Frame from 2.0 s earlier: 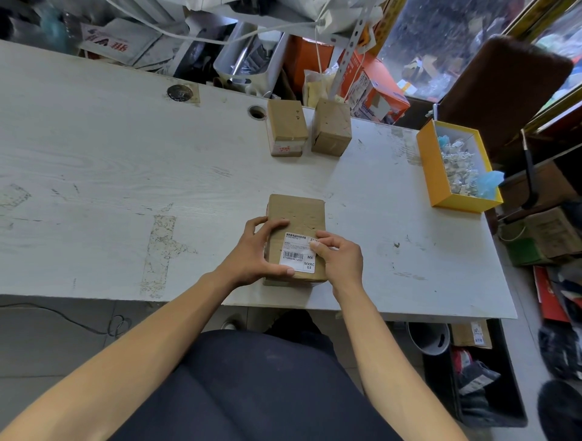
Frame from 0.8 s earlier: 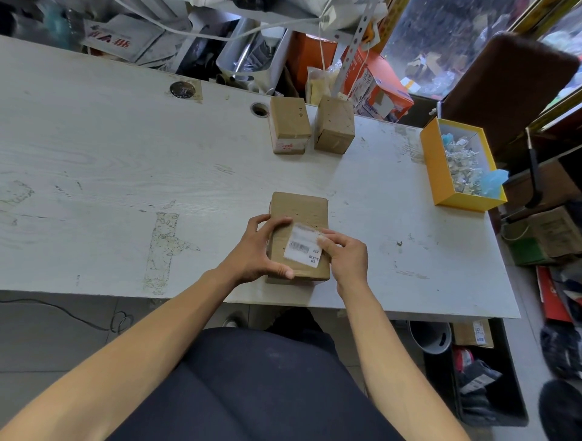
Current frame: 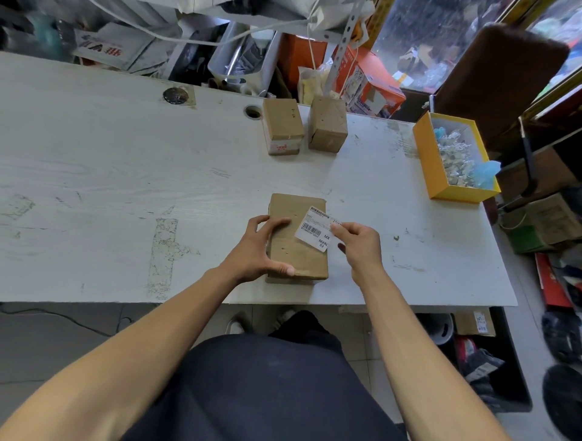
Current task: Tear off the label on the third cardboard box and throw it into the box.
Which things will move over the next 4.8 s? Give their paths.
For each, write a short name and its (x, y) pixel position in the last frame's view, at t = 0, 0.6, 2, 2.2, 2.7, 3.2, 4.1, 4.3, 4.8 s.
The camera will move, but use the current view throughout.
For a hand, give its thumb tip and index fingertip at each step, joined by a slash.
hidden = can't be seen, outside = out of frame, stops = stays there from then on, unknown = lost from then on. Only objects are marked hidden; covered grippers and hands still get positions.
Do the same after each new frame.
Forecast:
white barcode label: (316, 229) (314, 209) (333, 219) (330, 219) (319, 209) (317, 201) (303, 174) (307, 174) hidden
left hand: (296, 273)/(288, 219) (301, 216)/(295, 204) (316, 217)/(312, 210) (326, 226)/(328, 196) (317, 201)/(316, 199) (317, 202)/(313, 198) (307, 170)/(302, 177) (306, 181)/(304, 175) (332, 174)/(334, 182)
right hand: (332, 225)/(331, 227) (326, 197)/(330, 200) (337, 209)/(341, 211) (331, 207)/(335, 212) (317, 214)/(321, 203) (318, 197)/(324, 199) (307, 179)/(311, 181) (308, 175)/(314, 184) (343, 180)/(347, 189)

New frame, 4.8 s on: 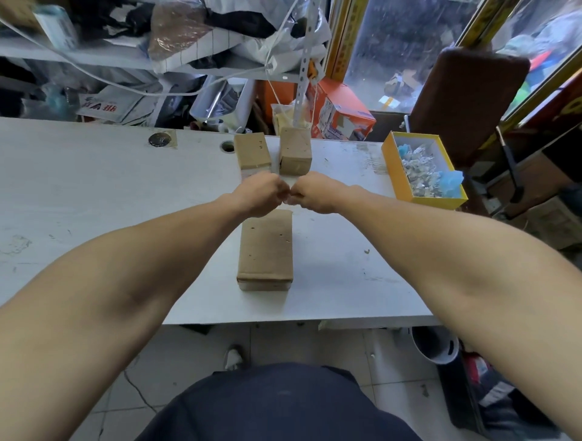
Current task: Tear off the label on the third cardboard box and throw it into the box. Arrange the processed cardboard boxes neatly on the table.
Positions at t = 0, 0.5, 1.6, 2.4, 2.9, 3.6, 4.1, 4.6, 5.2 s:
large brown cardboard box: (266, 249) (266, 249) (266, 249) (266, 249) (266, 249) (266, 249) (266, 249) (264, 246) (195, 171)
left hand: (281, 194)/(285, 201) (348, 199)/(350, 207) (444, 153)/(441, 153) (453, 148)/(451, 152) (456, 151)/(447, 143) (356, 188)/(350, 155) (267, 230)/(259, 182) (248, 291)/(252, 227) (168, 205)/(171, 146)
right hand: (290, 199)/(296, 207) (366, 203)/(367, 205) (465, 149)/(463, 156) (468, 150)/(463, 157) (465, 150)/(457, 152) (395, 175)/(389, 174) (308, 210)/(304, 189) (265, 289)/(275, 231) (191, 205)/(203, 150)

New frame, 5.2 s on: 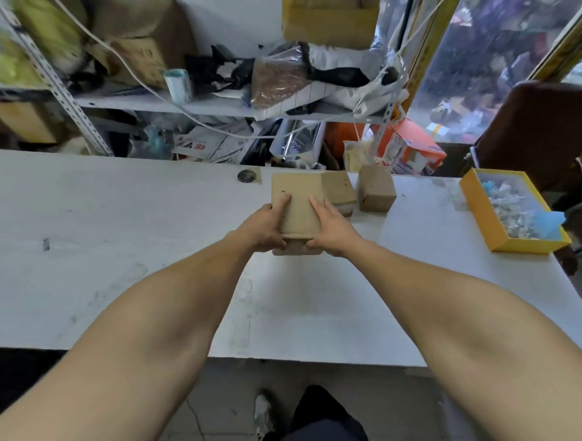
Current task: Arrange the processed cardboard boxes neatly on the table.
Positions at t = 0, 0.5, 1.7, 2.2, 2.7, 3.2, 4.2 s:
large brown cardboard box: (296, 211) (291, 184) (293, 183) (292, 184) stops
left hand: (283, 246)/(286, 191) (291, 210)/(286, 166) (287, 205)/(288, 166) (285, 208)/(289, 166) (336, 205)/(334, 171) (335, 199)/(338, 177) (374, 199)/(372, 175)
right hand: (303, 246)/(313, 194) (297, 211)/(304, 168) (295, 206)/(304, 167) (294, 206)/(303, 168) (338, 202)/(346, 169) (344, 198)/(343, 182) (394, 203)/(390, 182)

